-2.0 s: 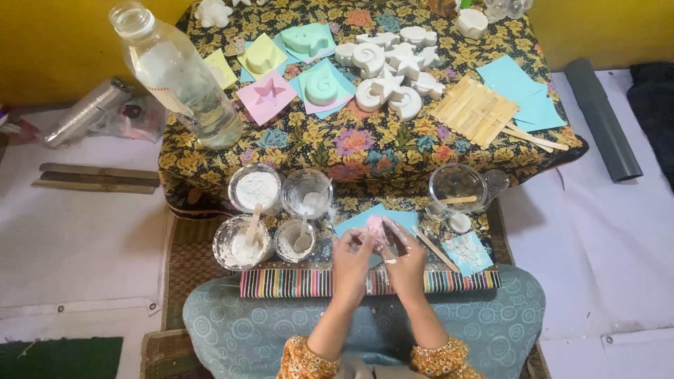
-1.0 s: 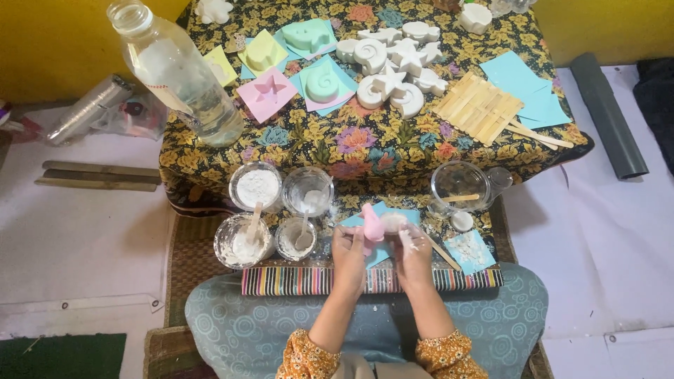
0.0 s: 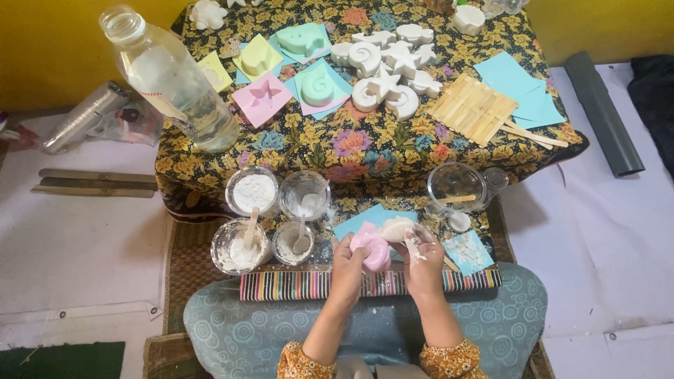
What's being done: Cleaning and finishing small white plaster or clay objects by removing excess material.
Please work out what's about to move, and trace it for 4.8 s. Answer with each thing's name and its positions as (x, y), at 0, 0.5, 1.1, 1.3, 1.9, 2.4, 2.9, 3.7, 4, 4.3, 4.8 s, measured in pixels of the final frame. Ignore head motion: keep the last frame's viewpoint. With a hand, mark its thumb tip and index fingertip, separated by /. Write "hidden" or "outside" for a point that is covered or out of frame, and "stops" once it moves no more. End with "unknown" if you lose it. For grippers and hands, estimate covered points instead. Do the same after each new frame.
pink silicone mold: (370, 248) (363, 249) (357, 257) (358, 256) (382, 237) (378, 241) (380, 176) (282, 132) stops
left hand: (369, 248)/(367, 248) (362, 253)/(357, 248) (343, 248)/(349, 244) (355, 250)/(351, 244) (377, 237)/(368, 240) (373, 243)/(361, 235) (357, 249)/(357, 246) (366, 257)/(367, 257) (390, 254)/(375, 238) (388, 248)/(376, 241) (380, 251)/(372, 237)
right hand: (405, 232)/(406, 223) (415, 222)/(407, 221) (389, 232)/(394, 215) (396, 228)/(402, 211) (394, 236)/(398, 236) (394, 228)/(398, 224) (399, 171)/(399, 168) (375, 182)/(382, 161) (402, 238)/(400, 206) (404, 242)/(404, 217) (401, 246)/(404, 234)

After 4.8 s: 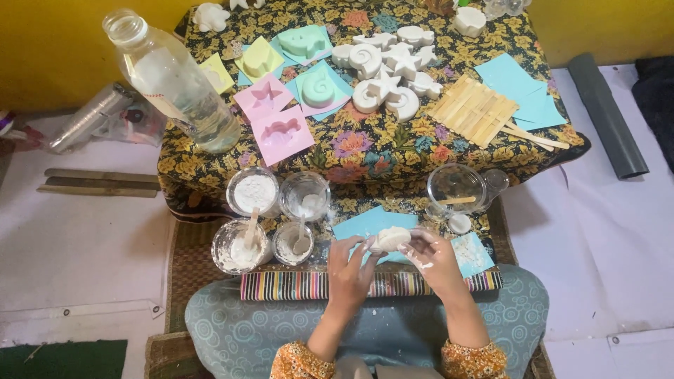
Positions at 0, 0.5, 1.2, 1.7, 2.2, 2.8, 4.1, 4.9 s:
white plaster figure: (391, 239) (370, 245) (374, 247) (378, 250) (374, 246) stops
wooden craft stick: hidden (424, 246) (419, 247) (396, 257) (389, 251) (389, 248) (407, 239) (390, 259)
right hand: (401, 248)/(404, 235) (414, 255)/(416, 237) (421, 258)/(416, 252) (401, 267)/(406, 262) (395, 262)/(400, 258) (395, 256)/(398, 260) (386, 246)/(384, 243) (396, 266)/(400, 269)

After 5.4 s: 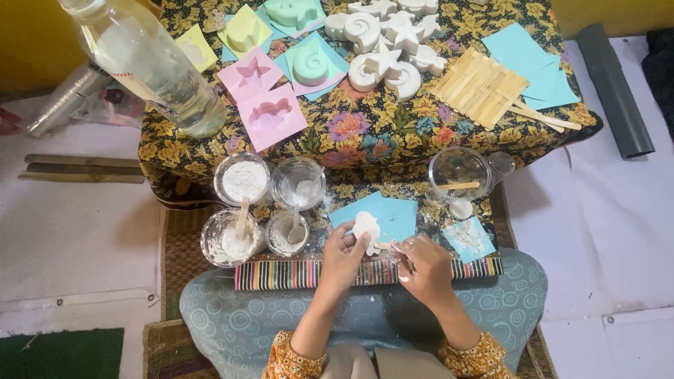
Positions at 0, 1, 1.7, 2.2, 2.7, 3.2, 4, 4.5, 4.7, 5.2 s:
white plaster figure: (366, 231) (364, 231) (365, 232) (370, 239) (373, 242) (377, 245) (391, 219) (379, 232) (392, 240) (398, 224)
wooden craft stick: (388, 246) (383, 240) (395, 234) (388, 236) (391, 233) (405, 218) (414, 230) (409, 233) (420, 227) (419, 228)
left hand: (366, 234)/(360, 221) (362, 236)/(354, 225) (365, 237)/(359, 224) (368, 240)/(363, 223) (374, 246)/(369, 226) (380, 251)/(375, 229) (359, 206)/(367, 199) (399, 229)/(396, 212) (393, 230)/(391, 229) (362, 219)/(370, 198)
right hand: (394, 248)/(396, 251) (386, 244)/(391, 247) (402, 236)/(403, 240) (394, 239)/(397, 242) (398, 236)/(400, 242) (410, 222)/(407, 225) (399, 230)/(399, 224) (390, 245)/(389, 244) (411, 240)/(404, 244) (397, 230)/(406, 222)

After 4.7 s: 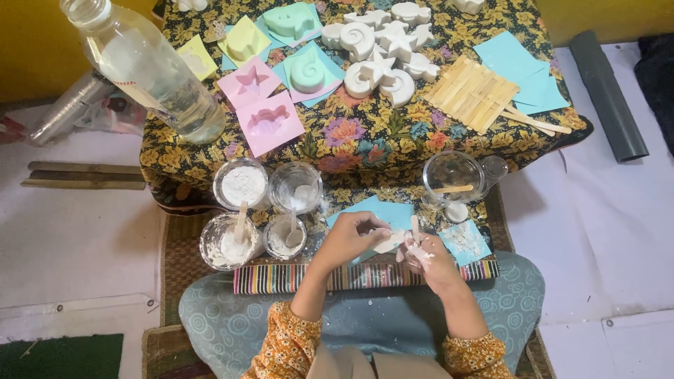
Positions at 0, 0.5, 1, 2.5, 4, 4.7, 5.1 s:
white plaster figure: (389, 241) (395, 226) (390, 228) (378, 232) (371, 239) (369, 241) (368, 236)
wooden craft stick: (416, 228) (416, 230) (416, 227) (413, 223) (384, 238) (386, 229) (387, 229)
left hand: (389, 231)/(387, 230) (359, 220)/(367, 200) (383, 218)/(380, 217) (377, 231)/(375, 224) (371, 240)/(369, 229) (371, 243)/(369, 232) (369, 238)/(365, 227)
right hand: (408, 241)/(401, 245) (394, 231)/(403, 224) (393, 231)/(400, 224) (421, 225)/(402, 210) (394, 242)/(395, 244) (393, 238)/(393, 237) (391, 236)/(389, 236)

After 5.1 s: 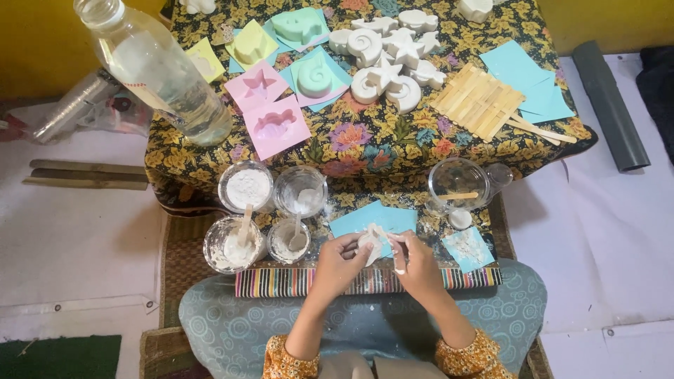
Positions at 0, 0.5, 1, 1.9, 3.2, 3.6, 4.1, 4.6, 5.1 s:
wooden craft stick: (391, 236) (398, 228) (392, 251) (392, 252) (390, 248) (391, 245) (393, 242) (396, 232) (387, 245)
left hand: (374, 245)/(369, 233) (364, 238)/(354, 227) (363, 243)/(353, 221) (372, 256)/(355, 224) (381, 259)/(379, 231) (377, 258)/(374, 229) (381, 260)/(378, 231) (370, 242)/(359, 225) (375, 244)/(371, 229)
right hand: (394, 242)/(392, 242) (405, 236)/(399, 235) (397, 255)/(402, 256) (398, 254)/(403, 255) (397, 251)/(401, 254) (400, 248)/(403, 253) (403, 246)/(406, 252) (404, 240)/(403, 242) (388, 254)/(389, 250)

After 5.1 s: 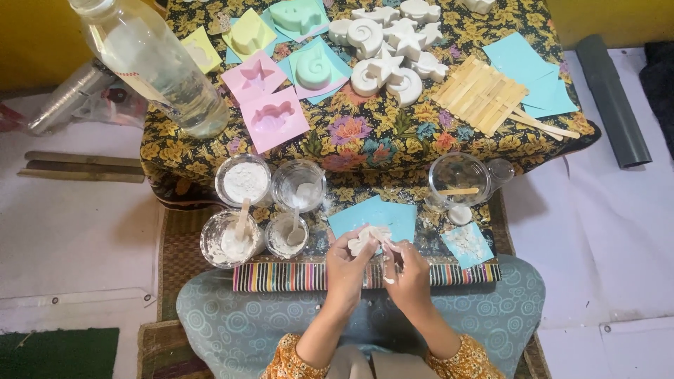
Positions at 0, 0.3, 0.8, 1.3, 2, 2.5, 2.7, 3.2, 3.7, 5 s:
white plaster figure: (368, 239) (365, 238) (367, 239) (361, 235) (366, 240) (369, 246) (370, 250) (371, 251) (375, 256) (373, 247)
wooden craft stick: (385, 241) (404, 222) (384, 234) (386, 226) (387, 243) (387, 251) (391, 233) (401, 222) (388, 249) (407, 228)
left hand: (374, 241)/(370, 225) (368, 243)/(361, 233) (370, 241)/(360, 236) (364, 240)/(354, 234) (370, 244)/(362, 226) (372, 247)/(368, 230) (374, 250)/(371, 236) (373, 251)/(364, 224) (372, 250)/(369, 226) (371, 244)/(363, 226)
right hand: (387, 251)/(388, 247) (409, 234)/(410, 238) (391, 240)/(390, 245) (392, 235)/(391, 240) (392, 244)/(399, 247) (393, 248)/(401, 253) (398, 234)/(404, 242) (410, 225)/(411, 231) (393, 252)/(400, 257) (401, 241)/(401, 223)

